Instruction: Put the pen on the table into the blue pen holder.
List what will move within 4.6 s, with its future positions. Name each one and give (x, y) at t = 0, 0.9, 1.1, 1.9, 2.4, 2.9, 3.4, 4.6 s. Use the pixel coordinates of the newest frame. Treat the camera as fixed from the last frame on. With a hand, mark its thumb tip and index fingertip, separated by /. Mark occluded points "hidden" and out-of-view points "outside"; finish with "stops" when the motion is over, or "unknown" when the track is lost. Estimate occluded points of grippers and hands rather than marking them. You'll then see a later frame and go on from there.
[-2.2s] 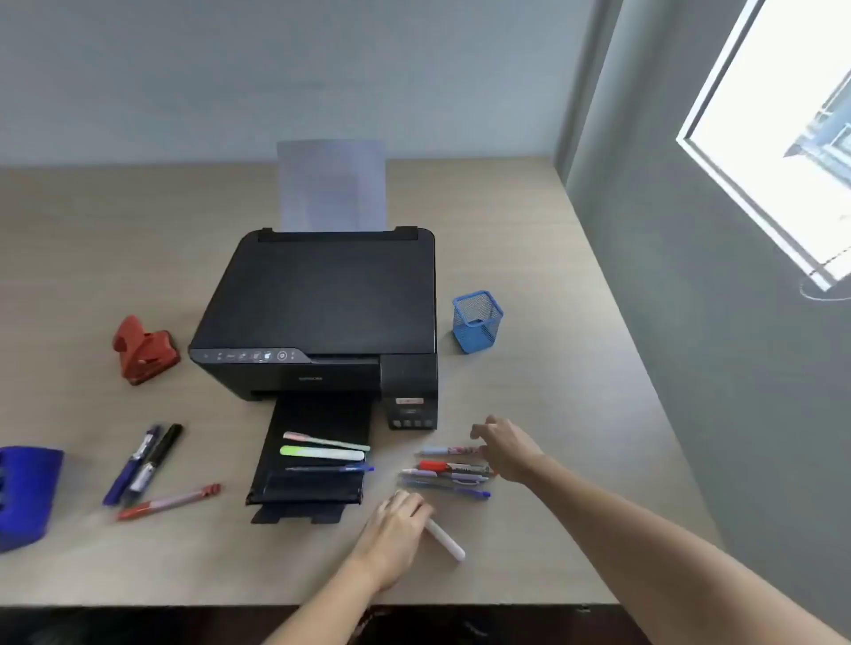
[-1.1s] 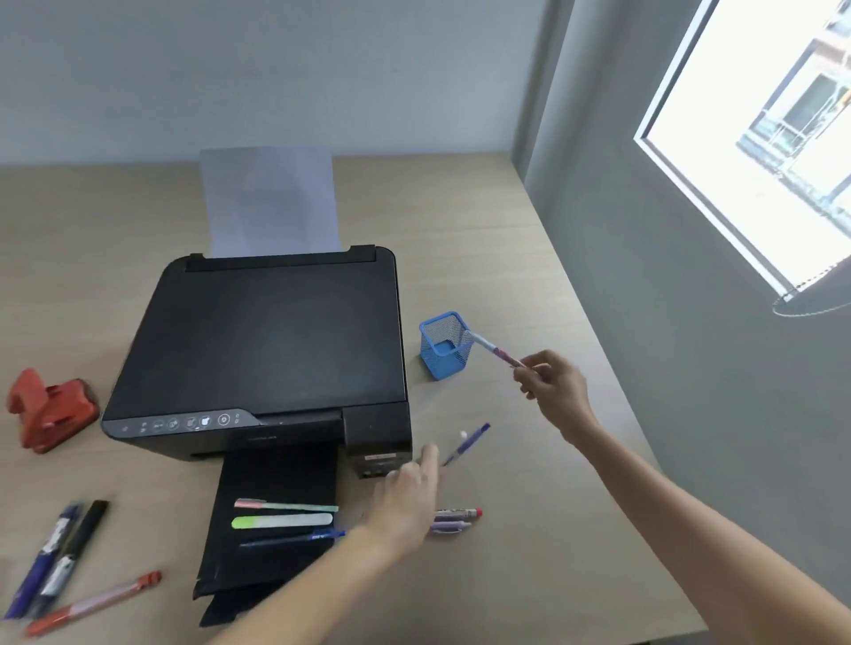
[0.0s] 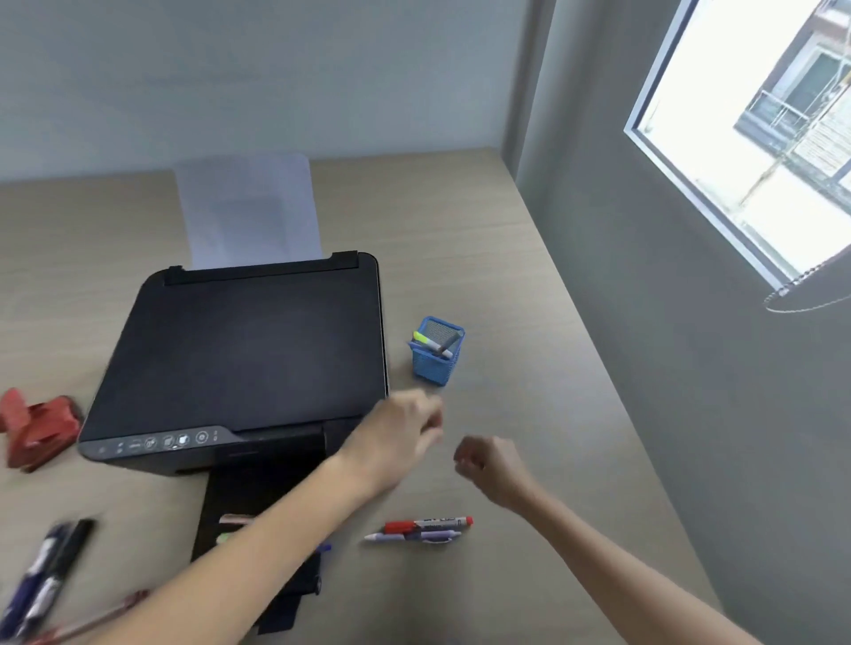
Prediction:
red-capped white marker: (427, 524) (471, 449) (486, 366) (448, 354) (448, 354) (448, 354) (448, 354) hidden
lavender pen: (414, 536) (427, 469) (429, 353) hidden hidden hidden hidden hidden
green-capped highlighter and blue pen bunch: (273, 543) (273, 543) (273, 543) (273, 543) (273, 543) (255, 543) (268, 552) (432, 340)
pink and mint pen: (242, 520) (242, 520) (242, 520) (242, 520) (242, 520) (221, 548) (295, 537) (440, 323)
left hand: (438, 428)/(431, 429) (392, 472)/(386, 469) (405, 353)/(399, 355) (337, 397)/(343, 390) (255, 578)/(255, 564) (227, 581)/(230, 552) (235, 563)/(228, 565) (417, 329)/(423, 313)
right hand: (462, 467)/(459, 463) (506, 469)/(507, 476) (516, 383)/(517, 390) (471, 418)/(473, 425) (351, 542)/(358, 545) (308, 515)/(309, 523) (388, 527)/(380, 537) (456, 328)/(455, 325)

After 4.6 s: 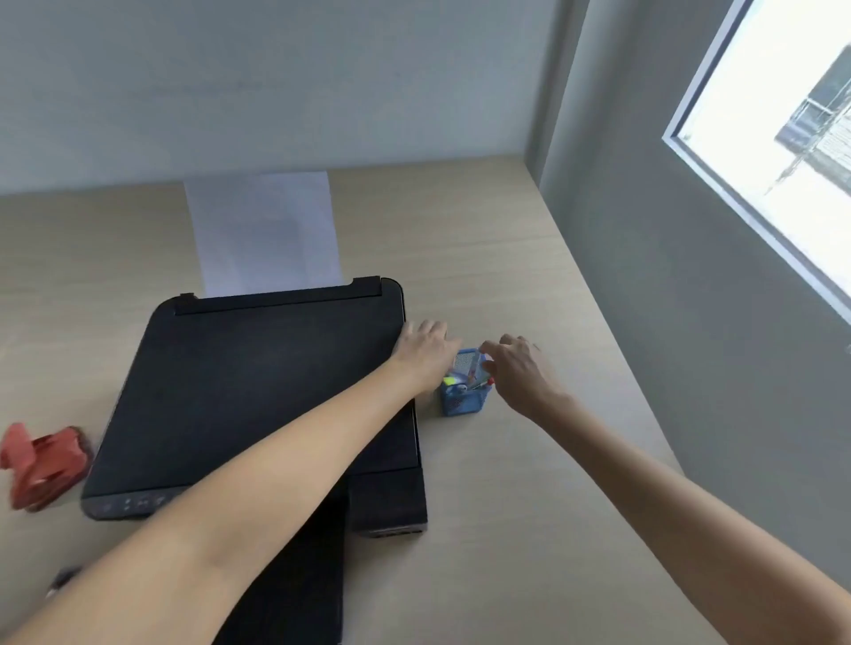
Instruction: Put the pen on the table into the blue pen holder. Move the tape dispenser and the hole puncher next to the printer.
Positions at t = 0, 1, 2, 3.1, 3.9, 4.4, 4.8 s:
blue and black marker pair: (64, 580) (70, 617) outside (460, 367) (451, 352) stops
orange marker: hidden outside (299, 388) (478, 372) (476, 352) stops
left hand: (443, 363)/(449, 345) (16, 638)/(31, 613) outside (466, 357)/(443, 346) (435, 305)/(432, 331) (340, 260)/(362, 282) outside
right hand: (485, 363)/(484, 359) outside/(95, 642) (349, 412)/(346, 416) (483, 369)/(476, 364) (489, 323)/(465, 366) (432, 258)/(419, 285) (40, 375)/(80, 392)

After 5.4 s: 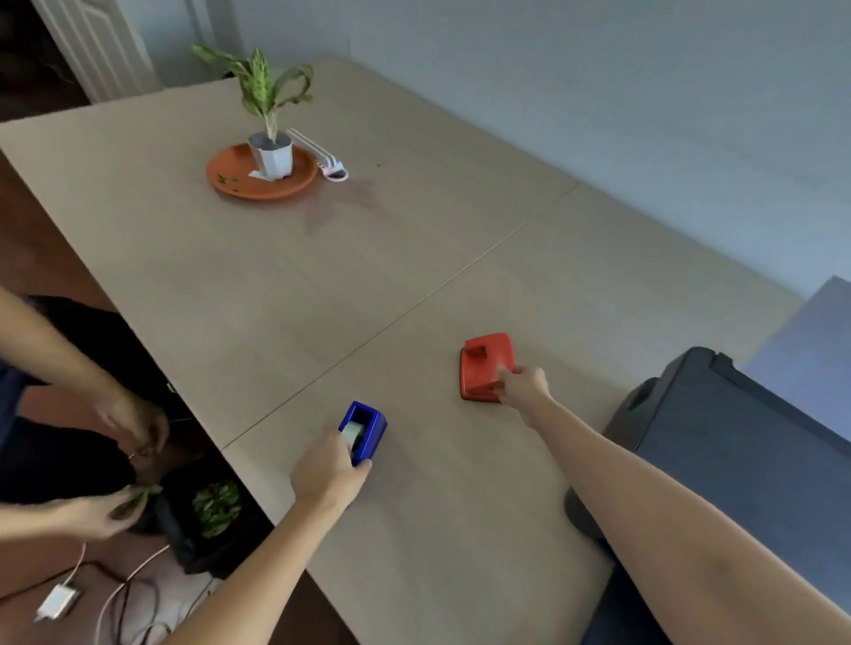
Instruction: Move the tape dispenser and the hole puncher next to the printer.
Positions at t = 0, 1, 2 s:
blue tape dispenser: (358, 436) outside outside
red hole puncher: (487, 367) outside outside
left hand: (364, 457)/(339, 447) outside outside
right hand: (498, 372)/(499, 382) outside outside

